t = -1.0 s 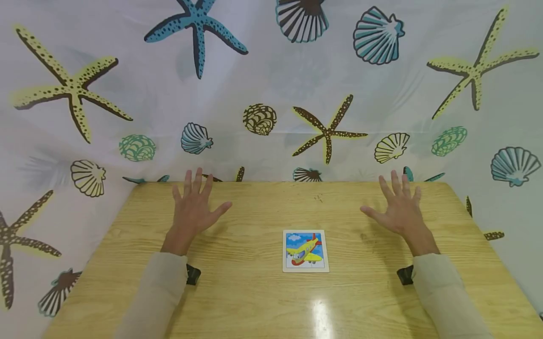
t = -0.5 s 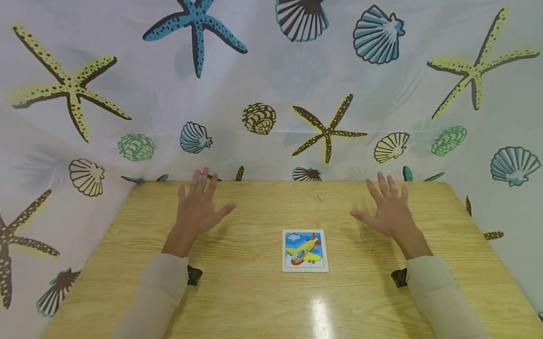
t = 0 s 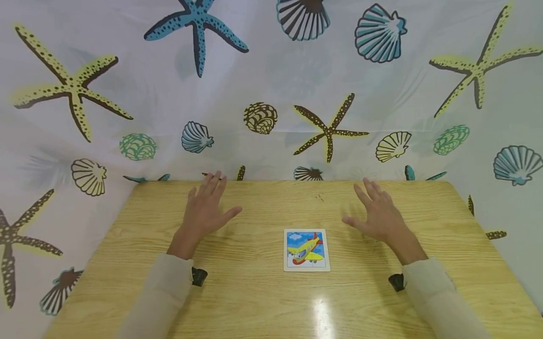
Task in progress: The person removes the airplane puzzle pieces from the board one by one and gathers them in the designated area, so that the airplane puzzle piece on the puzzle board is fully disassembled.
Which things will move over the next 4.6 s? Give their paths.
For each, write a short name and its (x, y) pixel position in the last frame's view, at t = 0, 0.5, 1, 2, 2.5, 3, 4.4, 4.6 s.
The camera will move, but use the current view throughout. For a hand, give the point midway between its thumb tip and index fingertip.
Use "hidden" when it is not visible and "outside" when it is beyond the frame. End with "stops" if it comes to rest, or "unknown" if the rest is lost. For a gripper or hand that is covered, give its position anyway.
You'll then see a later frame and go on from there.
left hand: (223, 190) (232, 192) (241, 196) (255, 208) (261, 214) (267, 222) (278, 235) (278, 235)
right hand: (328, 199) (314, 210) (304, 222) (291, 245) (289, 251) stops

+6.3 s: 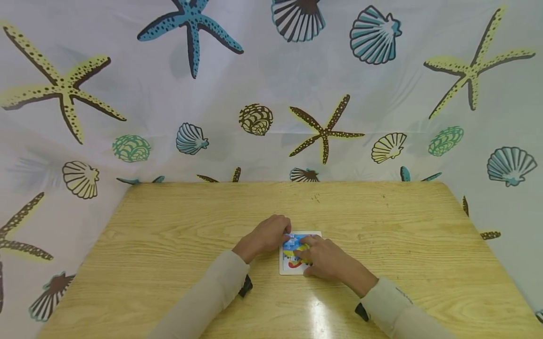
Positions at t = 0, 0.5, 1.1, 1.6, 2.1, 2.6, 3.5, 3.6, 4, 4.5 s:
blue puzzle piece with white cloud: (289, 239) (289, 240) (280, 239) (265, 242) (254, 243) (239, 243) (226, 243) stops
left hand: (274, 229) (274, 227) (265, 225) (252, 226) (241, 227) (229, 227) (218, 227) (218, 227) (217, 227) (222, 225)

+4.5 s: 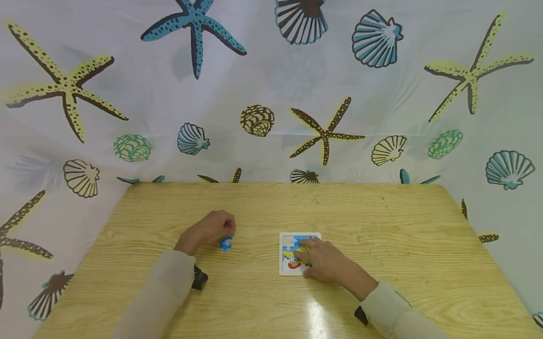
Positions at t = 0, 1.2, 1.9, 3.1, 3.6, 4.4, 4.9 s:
left hand: (222, 225) (260, 230) (278, 234) (282, 235) (281, 235) (281, 228) (281, 228)

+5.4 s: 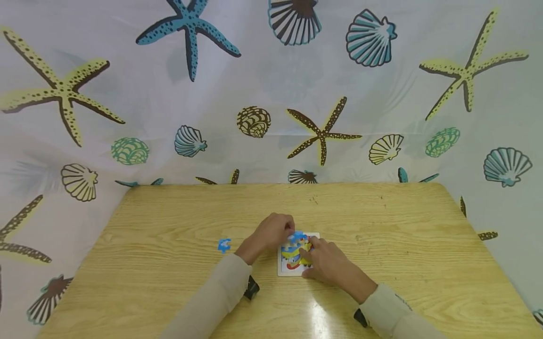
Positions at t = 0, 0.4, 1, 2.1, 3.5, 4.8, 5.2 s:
blue sky puzzle piece: (297, 237) (287, 232) (269, 234) (245, 241) stops
left hand: (277, 226) (268, 222) (251, 223) (231, 229) (237, 222) (268, 226) (281, 232)

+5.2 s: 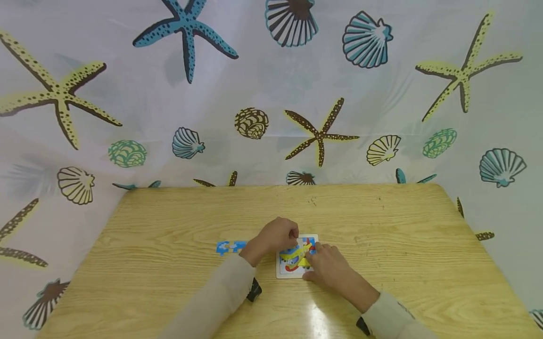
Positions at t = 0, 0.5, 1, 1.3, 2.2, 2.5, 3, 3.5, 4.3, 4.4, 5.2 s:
puzzle piece with red airplane tail: (309, 242) (309, 242) (312, 239) (311, 239) (312, 238) (311, 237) (312, 238) (303, 238) (273, 240) (270, 240) (258, 245)
left hand: (280, 234) (288, 240) (291, 237) (290, 237) (293, 227) (291, 227) (292, 228) (285, 226) (258, 227) (254, 227) (244, 231)

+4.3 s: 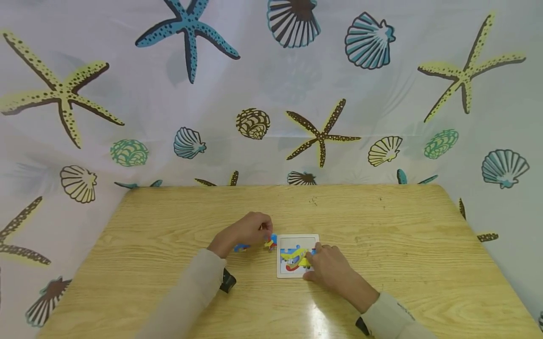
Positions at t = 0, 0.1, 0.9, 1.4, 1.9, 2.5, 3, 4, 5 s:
puzzle piece with red airplane tail: (271, 241) (268, 241) (256, 246) (258, 247) (259, 247) (259, 247) hidden hidden hidden
left hand: (257, 227) (253, 227) (243, 231) (246, 232) (247, 230) (257, 234) (265, 242) (270, 250) (270, 249)

